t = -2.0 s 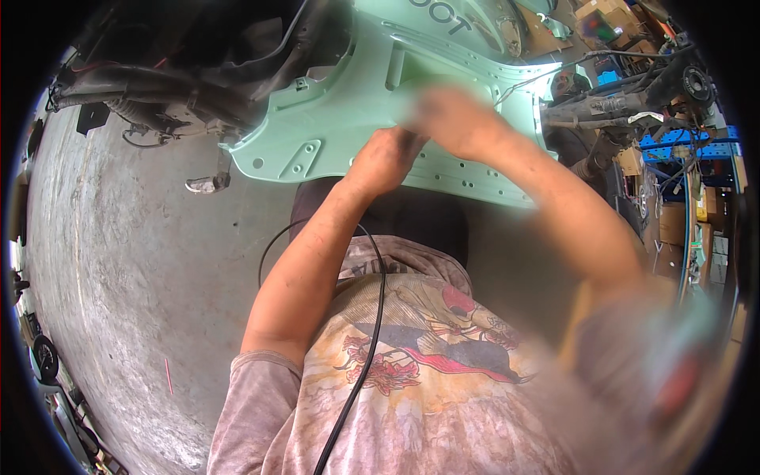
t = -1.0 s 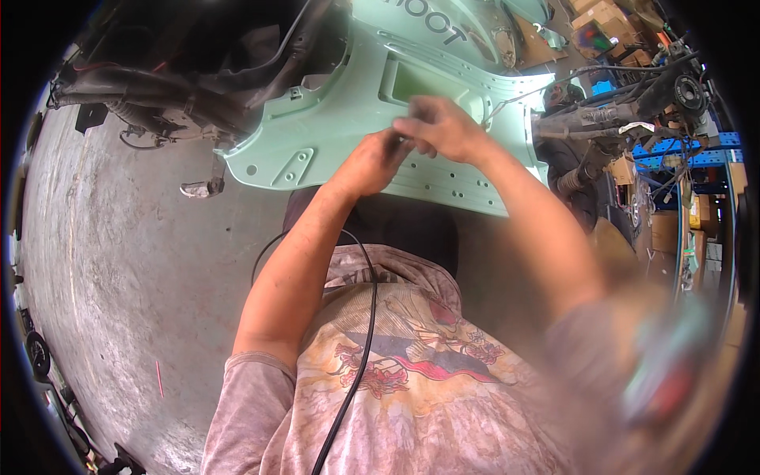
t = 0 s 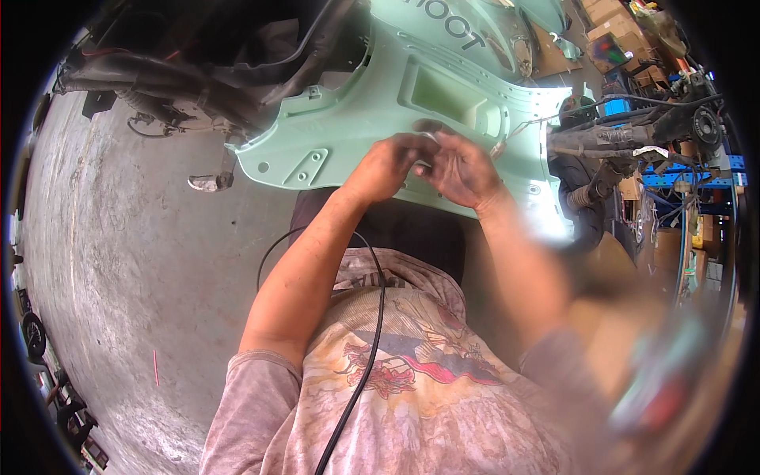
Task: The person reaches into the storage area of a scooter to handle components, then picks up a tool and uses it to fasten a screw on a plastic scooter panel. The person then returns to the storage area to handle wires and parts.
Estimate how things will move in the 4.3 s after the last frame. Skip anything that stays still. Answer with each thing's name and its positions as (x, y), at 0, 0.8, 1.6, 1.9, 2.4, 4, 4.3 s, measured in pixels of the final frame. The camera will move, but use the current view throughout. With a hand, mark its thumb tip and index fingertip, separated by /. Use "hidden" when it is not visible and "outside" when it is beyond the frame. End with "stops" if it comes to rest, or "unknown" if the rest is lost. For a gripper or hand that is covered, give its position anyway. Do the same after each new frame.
silver L-shaped hex key: (427, 137) (428, 135) (423, 132) (427, 148) (407, 140) (427, 179) (403, 198)
left hand: (417, 153)/(428, 148) (419, 153)/(421, 151) (406, 157)/(418, 148) (417, 161)/(422, 157) (407, 150)/(407, 145) (369, 178)/(396, 158) (393, 199)/(407, 170)
right hand: (443, 128)/(417, 126) (428, 130)/(417, 139) (442, 145)/(416, 120) (435, 147)/(419, 140) (411, 123)/(429, 129) (420, 192)/(427, 180) (396, 209)/(402, 193)

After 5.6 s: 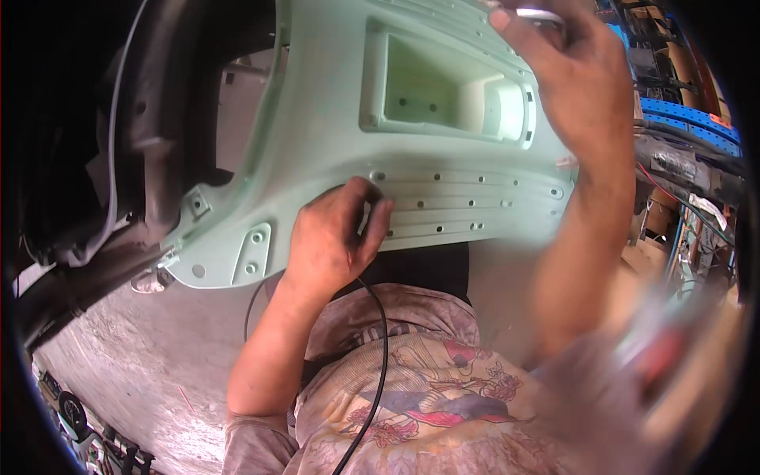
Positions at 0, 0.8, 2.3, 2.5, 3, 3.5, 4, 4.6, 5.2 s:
silver L-shaped hex key: (537, 17) (438, 35) (448, 3) outside outside outside outside outside outside
left hand: (384, 207)/(371, 205) (350, 315)/(331, 277) outside outside outside outside outside outside outside
right hand: (496, 27)/(496, 14) (431, 37)/(429, 34) (440, 6)/outside outside outside outside outside outside outside

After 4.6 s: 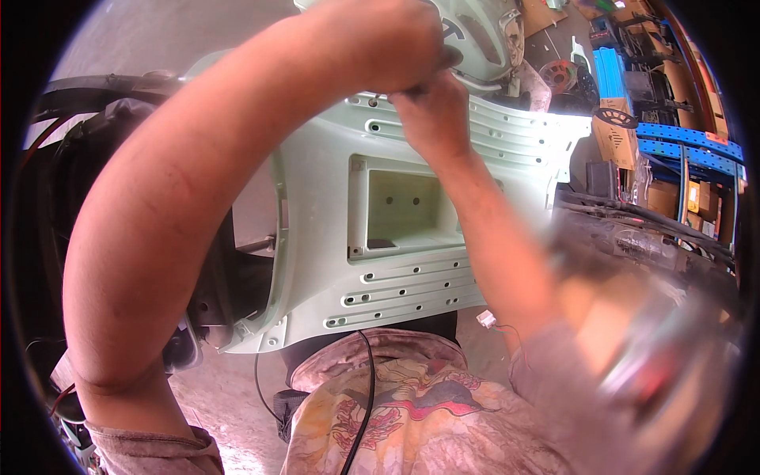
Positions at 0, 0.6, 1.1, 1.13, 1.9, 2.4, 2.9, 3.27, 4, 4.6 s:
silver L-shaped hex key: (413, 90) (396, 88) (382, 87) (387, 86) (388, 91) (406, 107) (405, 103) (387, 90) (384, 90) (390, 87)
left hand: (434, 63)/(395, 62) (420, 70)/(421, 60) (414, 48)/(387, 33) (412, 55)/(392, 42) (434, 68)/(408, 55) (401, 78)/(393, 80) (368, 89)/(359, 90) (420, 75)/(405, 49) (432, 74)/(391, 63) (392, 77)/(394, 75)
right hand: (384, 82)/(390, 75) (394, 84)/(402, 83) (379, 79)/(384, 78) (382, 80)/(386, 77) (383, 84)/(387, 80) (386, 92)/(389, 90) (385, 88)/(388, 87) (382, 77)/(378, 80) (385, 80)/(388, 79) (425, 90)/(419, 55)

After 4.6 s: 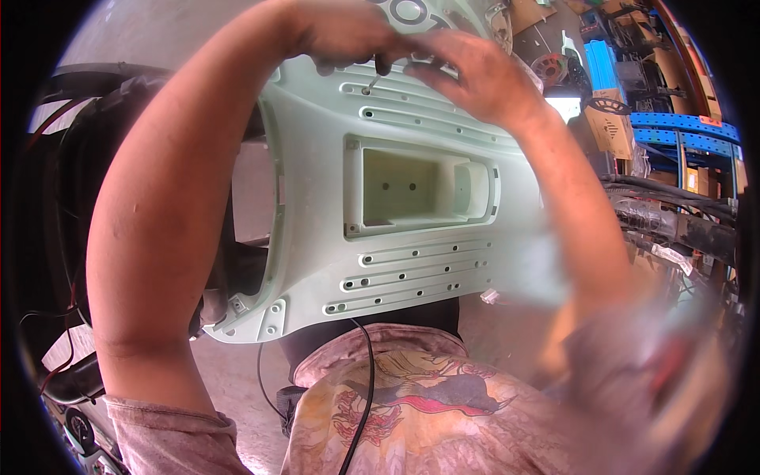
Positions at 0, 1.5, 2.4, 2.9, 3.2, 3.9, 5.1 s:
silver L-shaped hex key: (380, 74) hidden (393, 54) (395, 57) (395, 63) (388, 63) (391, 58)
left hand: (381, 65)/(384, 65) (383, 76)/(378, 74) (385, 81)/(375, 81) (384, 82)/(376, 83) (388, 85)/(376, 88) (381, 84)/(382, 85) (389, 76)/(373, 79)
right hand: (412, 73)/(405, 42) (382, 33)/(382, 37) (416, 49)/(399, 38) (415, 69)/(400, 44) (393, 47)/(397, 32) (382, 55)/(390, 58) (365, 28)/(394, 35)

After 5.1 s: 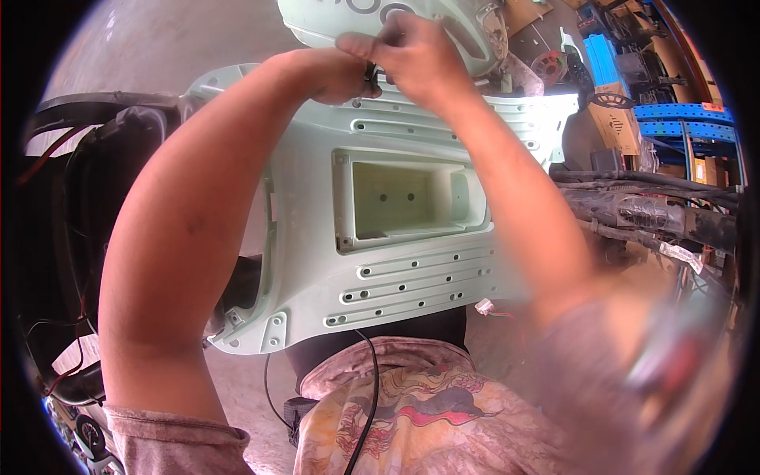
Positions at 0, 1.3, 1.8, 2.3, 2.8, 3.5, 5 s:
silver L-shaped hex key: (375, 71) (374, 67) (366, 68) (369, 72) (371, 61) (368, 56) (362, 63)
left hand: (378, 89)/(363, 93) (373, 91)/(373, 86) (374, 83)/(378, 79) (371, 88)/(368, 92) (375, 83)/(382, 84) (371, 85)/(368, 86) (360, 98)/(375, 94)
right hand: (341, 46)/(375, 48) (392, 54)/(363, 64) (386, 32)/(360, 36) (372, 44)/(370, 41) (396, 53)/(360, 46) (400, 30)/(376, 35) (381, 49)/(362, 58)

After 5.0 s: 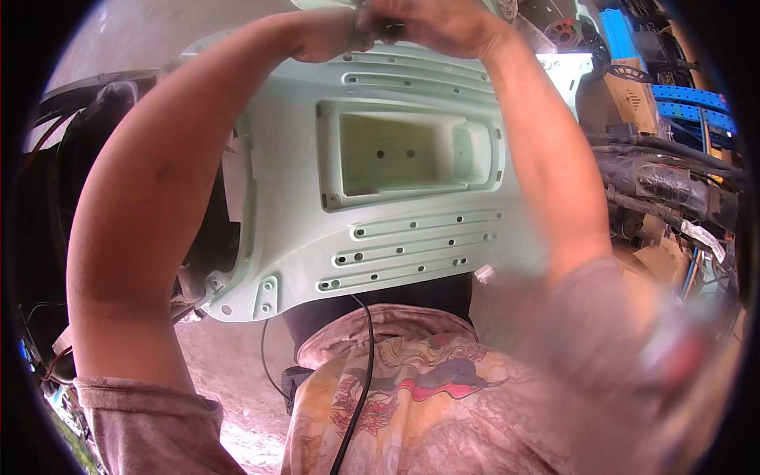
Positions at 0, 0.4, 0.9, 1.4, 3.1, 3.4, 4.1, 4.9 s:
silver L-shaped hex key: (362, 14) (366, 20) (385, 11) (377, 12) hidden hidden hidden hidden
left hand: (362, 52)/(380, 49) (373, 45)/(363, 46) (378, 42)/(387, 42) (363, 50)/(356, 50) (352, 49)/(338, 56) (343, 53)/(330, 61) (338, 60)/(326, 66) (346, 63)/(336, 68)
right hand: outside/(359, 6) outside outside (385, 0)/(421, 12) unknown

